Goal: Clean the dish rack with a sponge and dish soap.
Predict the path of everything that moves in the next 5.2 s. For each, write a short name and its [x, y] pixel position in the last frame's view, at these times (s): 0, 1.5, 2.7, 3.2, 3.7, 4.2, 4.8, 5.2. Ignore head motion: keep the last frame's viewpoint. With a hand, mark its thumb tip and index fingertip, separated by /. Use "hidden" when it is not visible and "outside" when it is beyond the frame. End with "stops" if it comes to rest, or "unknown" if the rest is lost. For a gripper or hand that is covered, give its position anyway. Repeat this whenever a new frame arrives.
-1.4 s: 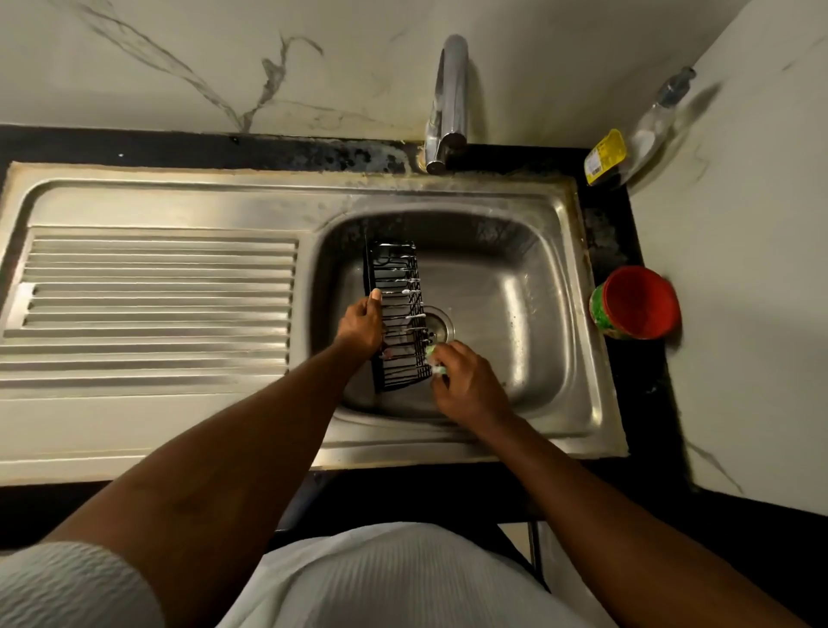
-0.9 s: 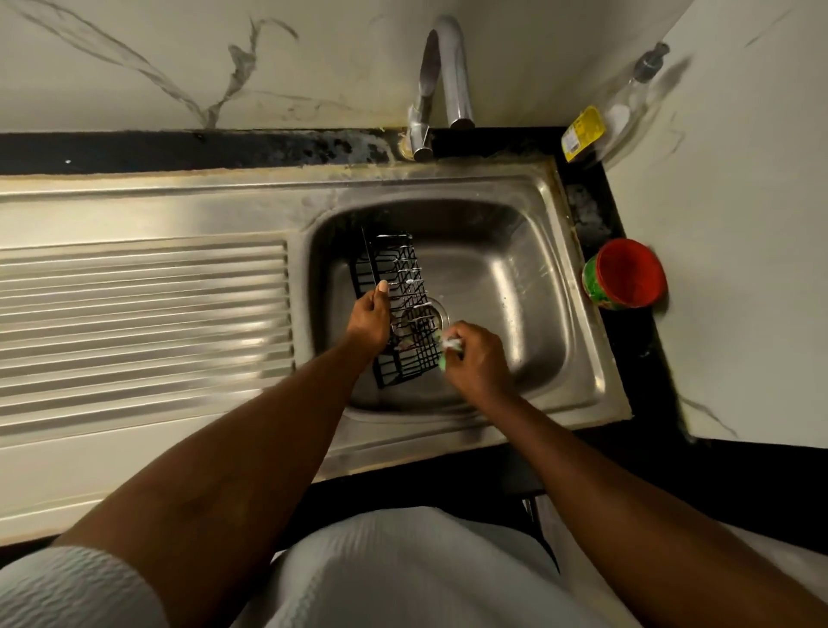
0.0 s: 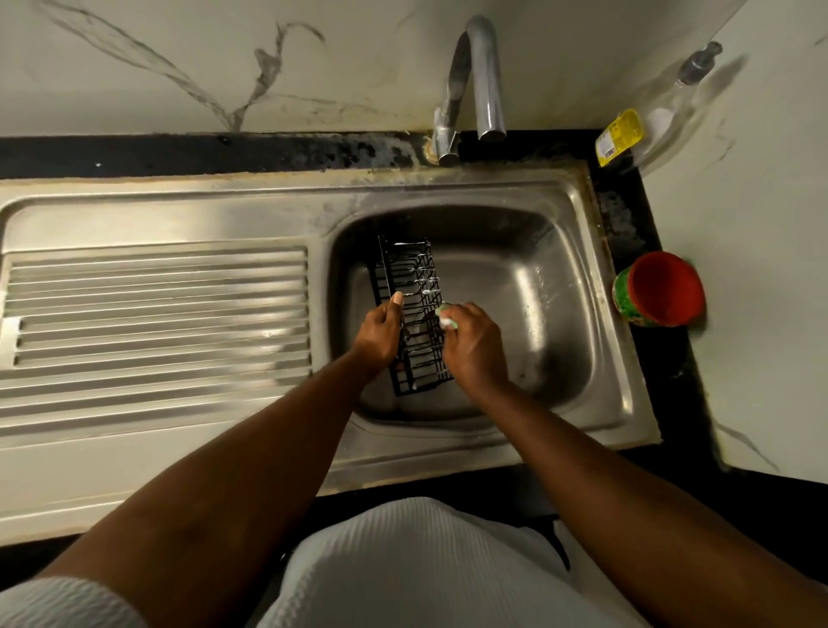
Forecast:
black wire dish rack: [411, 315] [427, 318] [435, 309] [438, 307] [435, 316] [432, 310] [438, 328] [416, 317]
soapy green sponge: [445, 319] [434, 250] [467, 261] [465, 264] [477, 278] [490, 281] [497, 277] [445, 277]
left hand: [399, 291]/[405, 323] [389, 224]/[422, 271] [387, 229]/[406, 274] [395, 227]/[412, 278] [408, 244]/[426, 293] [419, 249]/[430, 279] [401, 249]/[418, 270] [377, 236]/[398, 253]
right hand: [455, 330]/[444, 318] [443, 253]/[440, 235] [475, 258]/[466, 247] [474, 260]/[464, 245] [498, 279]/[489, 269] [498, 272]/[489, 283] [496, 266]/[492, 262] [454, 292]/[448, 257]

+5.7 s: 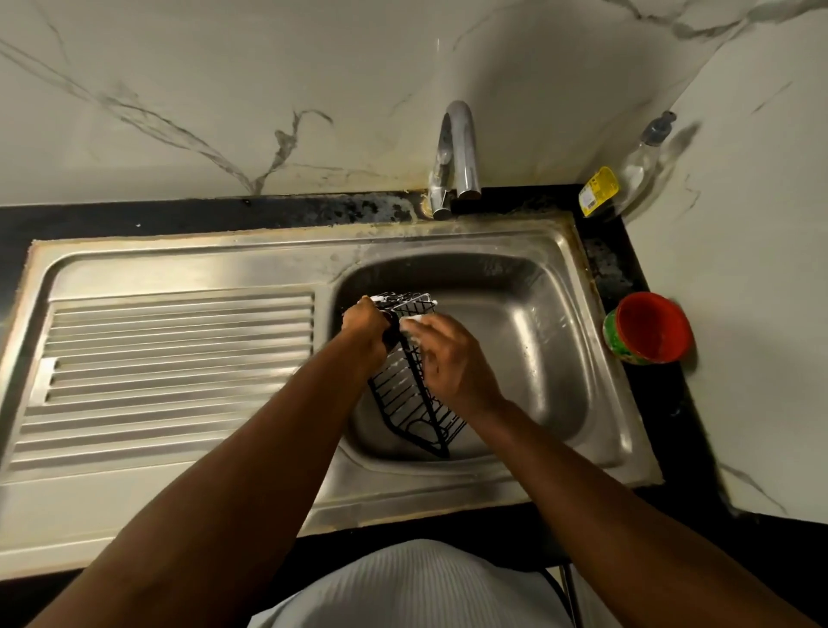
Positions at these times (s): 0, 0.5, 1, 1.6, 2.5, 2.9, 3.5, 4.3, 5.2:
black wire dish rack: [409, 375] [415, 375] [412, 376] [420, 371] [418, 370] [413, 371] [424, 371] [417, 368] [425, 371]
soapy green sponge: [410, 324] [435, 321] [396, 320] [423, 320] [402, 340] [407, 353] [464, 360] [428, 378] [480, 383]
left hand: [370, 300]/[386, 307] [362, 286]/[396, 311] [381, 300]/[386, 315] [385, 328]/[393, 337] [386, 328]/[393, 333] [386, 326]/[394, 334] [384, 328]/[394, 334] [412, 370]/[424, 377] [409, 367]/[418, 375]
right hand: [428, 343]/[407, 318] [439, 329]/[433, 302] [410, 346]/[395, 322] [439, 325]/[427, 310] [417, 343]/[399, 329] [419, 375]/[403, 369] [478, 367]/[464, 354] [436, 388]/[419, 368] [488, 395]/[476, 384]

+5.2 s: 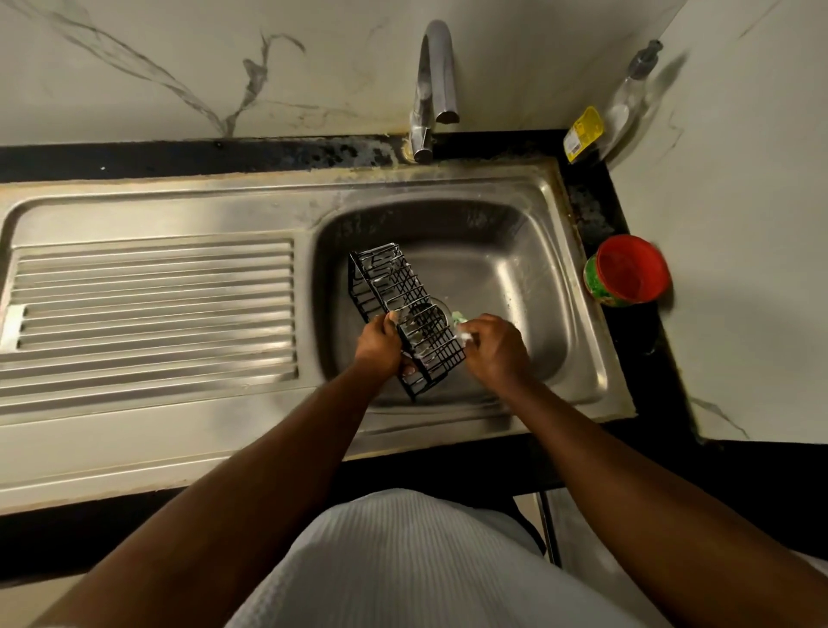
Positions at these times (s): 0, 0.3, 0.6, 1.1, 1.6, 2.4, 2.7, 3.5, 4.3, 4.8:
black wire dish rack: [406, 317] [402, 317] [401, 316] [398, 312] [411, 297] [409, 315] [392, 308] [392, 289] stops
soapy green sponge: [461, 328] [423, 352] [420, 350] [427, 337] [479, 315] [411, 258] [400, 255] [414, 281] [408, 305] [410, 306]
left hand: [390, 313]/[399, 322] [391, 314]/[399, 327] [390, 312]/[398, 324] [408, 318]/[420, 340] [453, 345]/[443, 358] [385, 236]/[403, 262] [377, 226]/[400, 261] [357, 211]/[375, 239] [349, 203]/[369, 241] [348, 203]/[362, 238]
right hand: [468, 339]/[457, 329] [437, 373]/[418, 348] [431, 367]/[417, 350] [433, 356]/[417, 333] [479, 312]/[487, 297] [416, 263]/[403, 249] [409, 268]/[398, 247] [428, 294]/[416, 275] [408, 317]/[401, 295] [417, 310]/[413, 281]

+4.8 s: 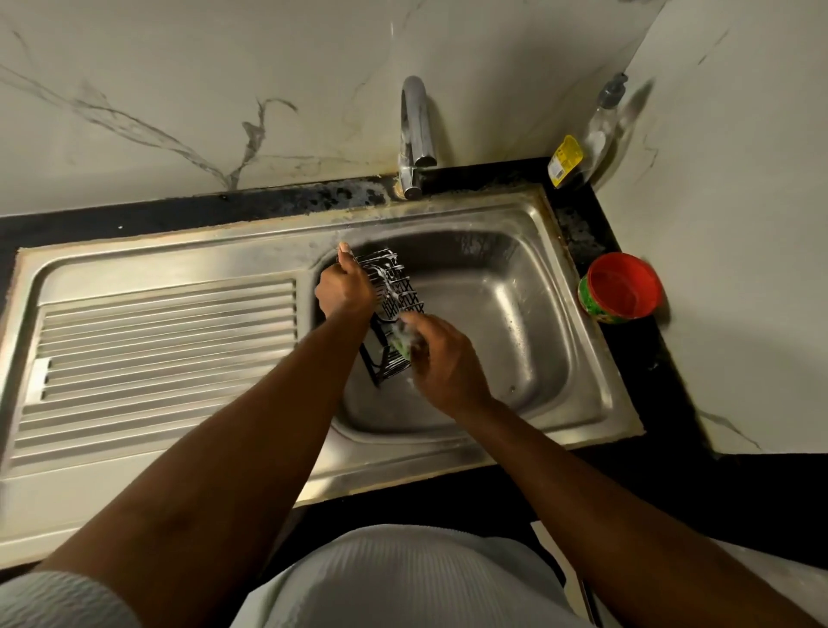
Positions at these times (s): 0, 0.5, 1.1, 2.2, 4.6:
black wire dish rack: [386, 315] [391, 318] [424, 363] stops
soapy green sponge: [404, 337] [458, 293] [481, 318] [390, 335] [395, 395]
left hand: [340, 243]/[356, 274] [337, 288]/[343, 277] [366, 315]/[373, 353] [355, 345]/[350, 348] [346, 341]/[346, 352]
right hand: [410, 340]/[406, 313] [468, 301]/[468, 278] [488, 320]/[476, 305] [409, 343]/[390, 333] [405, 406]/[390, 398]

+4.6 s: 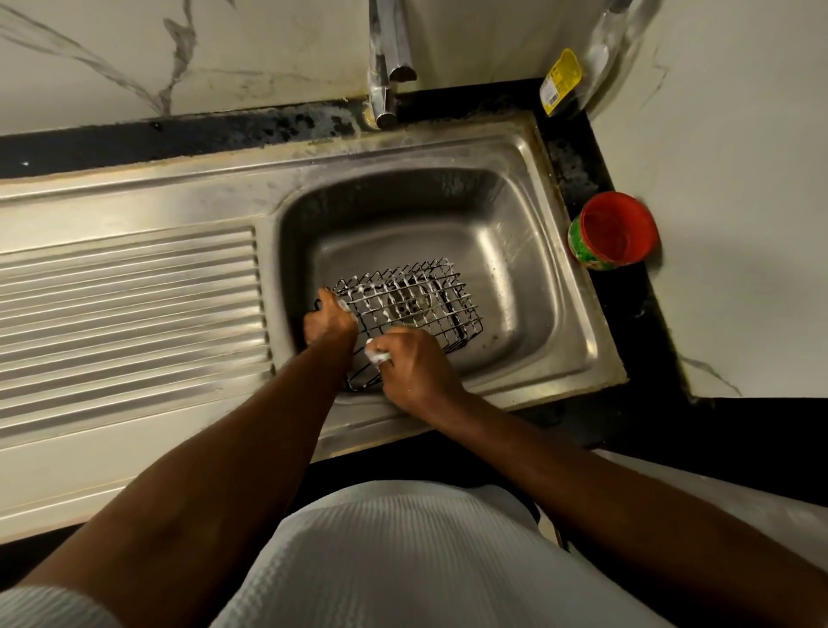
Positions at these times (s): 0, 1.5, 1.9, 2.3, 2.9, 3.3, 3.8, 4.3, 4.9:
soapy green sponge: [378, 354] [379, 317] [397, 288] [461, 275] [438, 262] [367, 283] [456, 289] [474, 305] [484, 292]
left hand: [321, 296]/[322, 307] [323, 293]/[330, 314] [330, 299]/[323, 309] [324, 291]/[333, 312] [326, 293]/[337, 316] [329, 302]/[328, 315] [325, 294]/[337, 315] [328, 294]/[336, 312] [330, 271]/[340, 292]
right hand: [389, 365]/[372, 356] [391, 319]/[377, 306] [403, 296]/[395, 281] [474, 281]/[462, 267] [451, 269]/[439, 250] [378, 287]/[364, 277] [462, 301]/[457, 281] [485, 313]/[483, 298] [488, 302]/[485, 294]

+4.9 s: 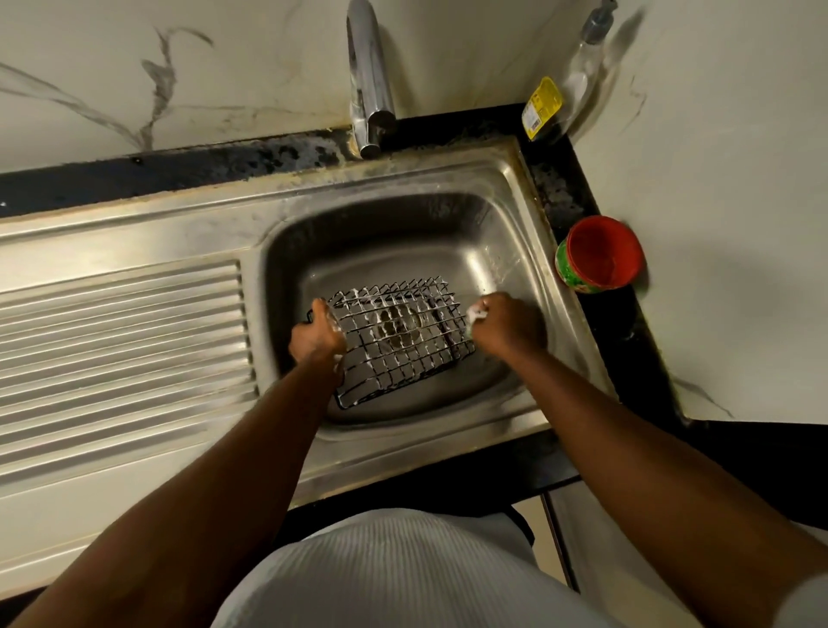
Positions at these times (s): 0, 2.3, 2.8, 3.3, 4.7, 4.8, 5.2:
black wire dish rack: [393, 341] [409, 348] [423, 332] [417, 331] [406, 301] [408, 302] [416, 307]
soapy green sponge: [475, 316] [407, 324] [366, 330] [409, 302] hidden hidden hidden
left hand: [318, 301]/[329, 321] [347, 308]/[353, 318] [354, 305]/[352, 322] [353, 302]/[335, 293] [334, 275]/[330, 276] [340, 277]/[333, 272] [349, 286]/[337, 278]
right hand: [479, 327]/[475, 318] [403, 330]/[406, 325] [373, 346]/[367, 326] [412, 305]/[410, 298] [452, 305]/[443, 295] [468, 306]/[456, 296] [359, 359]/[352, 361]

